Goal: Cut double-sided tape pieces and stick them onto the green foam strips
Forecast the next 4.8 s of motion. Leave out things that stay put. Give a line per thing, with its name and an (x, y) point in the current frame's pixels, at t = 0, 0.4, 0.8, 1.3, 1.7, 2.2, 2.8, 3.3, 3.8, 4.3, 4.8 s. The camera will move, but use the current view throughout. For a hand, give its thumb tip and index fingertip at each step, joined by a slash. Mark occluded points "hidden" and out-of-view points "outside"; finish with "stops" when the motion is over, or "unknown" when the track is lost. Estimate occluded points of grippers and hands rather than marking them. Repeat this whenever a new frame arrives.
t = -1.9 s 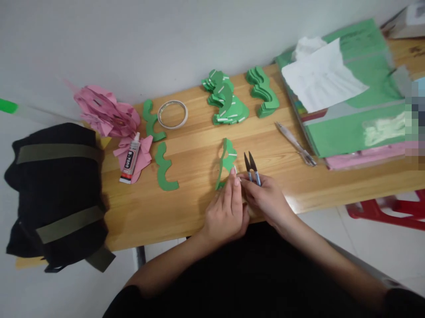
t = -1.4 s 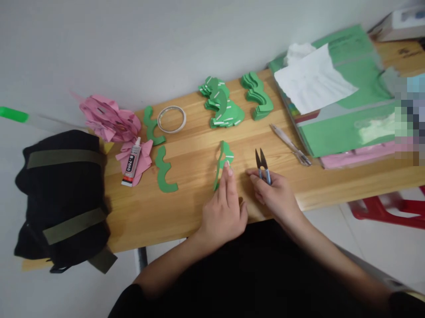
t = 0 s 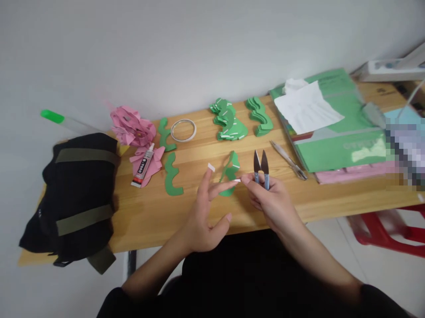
blue-handled thread snips: (262, 171) (256, 178) (255, 182) (289, 174) (287, 171) (276, 197) (268, 201) (269, 201) (274, 205) (293, 186) (274, 168)
wavy green foam strip: (232, 171) (232, 171) (232, 171) (235, 174) (242, 186) stops
small white tape piece: (237, 180) (232, 197) (237, 199) (265, 183) (265, 174) (253, 206) (246, 208) stops
small white tape piece: (211, 167) (218, 160) (219, 157) hidden hidden hidden hidden hidden hidden (244, 174) (247, 184)
left hand: (226, 214)/(213, 168) (229, 209)/(222, 160) (222, 199)/(223, 155) (220, 183)/(230, 151) (232, 198)/(236, 167) (240, 199)/(242, 166) (240, 202)/(244, 169) (243, 205)/(244, 170) (243, 206)/(243, 171) (235, 196)/(243, 178) (238, 192)/(248, 185)
right hand: (241, 176)/(241, 182) (239, 190)/(239, 193) (240, 194)/(245, 198) (271, 176)/(272, 185) (269, 174)/(272, 177) (261, 206)/(259, 207) (253, 209)/(251, 211) (254, 209)/(250, 210) (259, 209)/(253, 210) (271, 189)/(266, 191) (252, 180)/(254, 187)

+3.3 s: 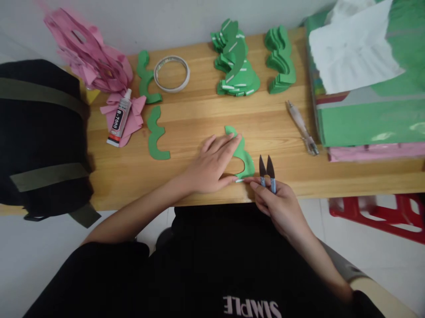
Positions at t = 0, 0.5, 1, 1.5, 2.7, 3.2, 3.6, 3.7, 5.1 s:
blue-handled thread snips: (268, 175) (273, 179) (306, 159) (293, 131) (292, 118) (278, 139) (272, 132) (272, 132) (261, 132)
small white tape piece: hidden hidden (246, 138) (249, 151) (256, 138) (251, 93) (261, 103) (261, 103) (250, 112)
left hand: (237, 177)/(245, 136) (237, 177)/(244, 137) (229, 165)/(243, 143) (235, 160)/(249, 152) (255, 139)/(250, 146) (254, 95)/(242, 105) (263, 104)/(255, 109) (264, 105)/(255, 110) (250, 113)/(240, 122)
right hand: (249, 181)/(244, 182) (255, 182)/(247, 183) (277, 161)/(268, 164) (256, 146)/(257, 155) (267, 127)/(257, 140) (291, 124)/(255, 153) (282, 126)/(261, 160) (283, 126)/(261, 160) (270, 135)/(260, 165)

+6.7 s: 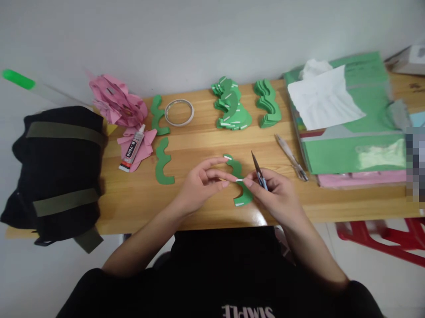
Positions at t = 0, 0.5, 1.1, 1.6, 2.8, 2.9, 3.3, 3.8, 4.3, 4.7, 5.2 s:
blue-handled thread snips: (260, 174) (256, 154) (240, 152) (237, 151) (271, 163) (275, 168) (256, 175) (250, 177) (250, 171) (269, 181) (259, 187)
small white tape piece: (240, 180) (239, 161) (226, 157) (225, 155) (227, 159) (227, 159) (227, 159) (227, 159) (227, 159) (227, 159) hidden
left hand: (232, 183)/(228, 161) (223, 173)/(215, 146) (231, 178)/(215, 138) (229, 177)/(220, 144) (233, 198)/(239, 174) (232, 199)/(236, 180) (237, 216)/(238, 189) (242, 213)/(236, 183) (246, 218)/(236, 184) (235, 194)/(230, 183) (233, 196)/(234, 192)
right hand: (243, 180)/(247, 184) (241, 160)/(246, 168) (230, 157)/(233, 165) (231, 157)/(235, 166) (251, 171)/(255, 178) (254, 174)/(259, 182) (245, 179)/(250, 188) (244, 180)/(249, 189) (241, 179)/(252, 184) (259, 183)/(269, 198) (244, 190)/(252, 197)

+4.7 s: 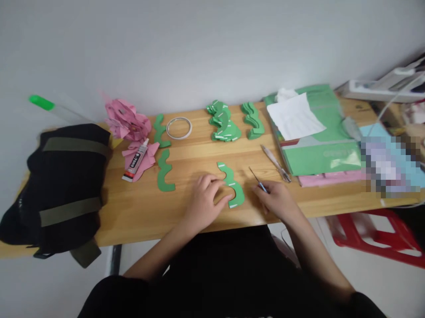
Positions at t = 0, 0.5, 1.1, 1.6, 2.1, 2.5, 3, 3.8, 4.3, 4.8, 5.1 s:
blue-handled thread snips: (260, 183) (251, 188) (253, 127) (240, 140) (225, 158) (207, 163) (179, 131) (188, 147) (242, 172) (241, 160) (240, 154)
wavy green foam strip: (231, 184) (234, 180) (220, 123) (206, 122) stops
wavy green foam strip: (163, 170) (163, 170) (163, 170) (165, 167) (165, 173) (195, 199) (175, 214) (222, 204) (219, 199) stops
white double-sided tape roll: (179, 128) (179, 128) (179, 128) (179, 128) (179, 128) (179, 128) (178, 129) (181, 134) (201, 168) (209, 166) (211, 168)
left hand: (231, 196)/(227, 187) (229, 199)/(231, 195) (220, 138)/(218, 130) (175, 181)/(172, 173) (172, 190)/(170, 179) (200, 226)/(197, 210) (155, 221)/(156, 219) (225, 215)/(225, 193) (197, 161)/(197, 159) (204, 159)/(204, 160) (209, 162)/(205, 157)
right hand: (251, 186)/(261, 198) (238, 190)/(246, 198) (242, 127)/(245, 136) (230, 143)/(233, 150) (216, 161)/(221, 169) (200, 166)/(205, 176) (176, 140)/(177, 133) (192, 150)/(191, 149) (231, 171)/(217, 162) (223, 165)/(222, 151) (221, 165)/(232, 157)

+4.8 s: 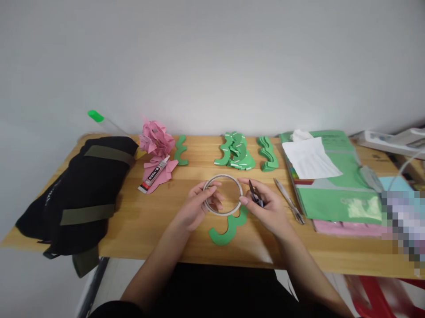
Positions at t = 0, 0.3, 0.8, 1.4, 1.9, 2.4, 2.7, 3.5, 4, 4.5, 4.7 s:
blue-handled thread snips: (256, 194) (256, 188) (246, 191) (262, 184) (262, 190) (258, 191) (263, 179) (248, 214) (266, 205) (259, 213) (259, 214)
white double-sided tape roll: (223, 194) (224, 195) (231, 203) (235, 216) (230, 208) (233, 213) (235, 220) (233, 197) (233, 206) (231, 186) (231, 186)
left hand: (221, 188)/(219, 186) (224, 190)/(220, 183) (240, 211)/(234, 187) (250, 207)/(236, 204) (243, 199)/(232, 198) (248, 202)/(235, 202) (249, 209)/(237, 209) (248, 201)/(238, 192) (244, 195)/(237, 192) (241, 196)/(233, 185) (242, 199)/(231, 183)
right hand: (239, 197)/(238, 182) (237, 197)/(247, 189) (238, 194)/(241, 195) (254, 184)/(252, 182) (264, 184)/(265, 206) (257, 185)/(262, 207) (264, 177)/(266, 199) (250, 211)/(269, 230) (275, 202)/(278, 224) (259, 212)/(269, 227) (258, 214)/(267, 227)

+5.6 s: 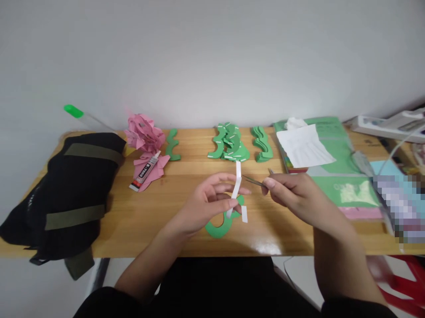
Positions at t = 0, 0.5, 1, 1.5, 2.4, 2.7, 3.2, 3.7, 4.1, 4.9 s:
blue-handled thread snips: (259, 184) (260, 188) (271, 180) (262, 201) (260, 188) (261, 185) (258, 183) (261, 166) (272, 166) (275, 167)
white double-sided tape roll: (232, 200) (237, 206) (233, 203) (227, 193) (230, 196) (230, 204) (231, 205) (199, 137) (194, 144) (199, 141)
left hand: (242, 201)/(238, 183) (245, 213)/(246, 195) (240, 209)/(240, 189) (237, 197)/(232, 177) (243, 197)/(241, 177) (244, 193)/(248, 177) (246, 196)/(249, 172) (204, 141)/(198, 122) (193, 134)/(192, 120) (210, 154)/(205, 130)
right hand: (261, 180)/(271, 201) (262, 183)/(278, 206) (274, 175)/(281, 200) (267, 201)/(270, 212) (264, 184)/(273, 203) (264, 182)/(274, 204) (261, 179)/(273, 201) (264, 161)/(263, 180) (276, 159)/(267, 178) (286, 157)/(258, 171)

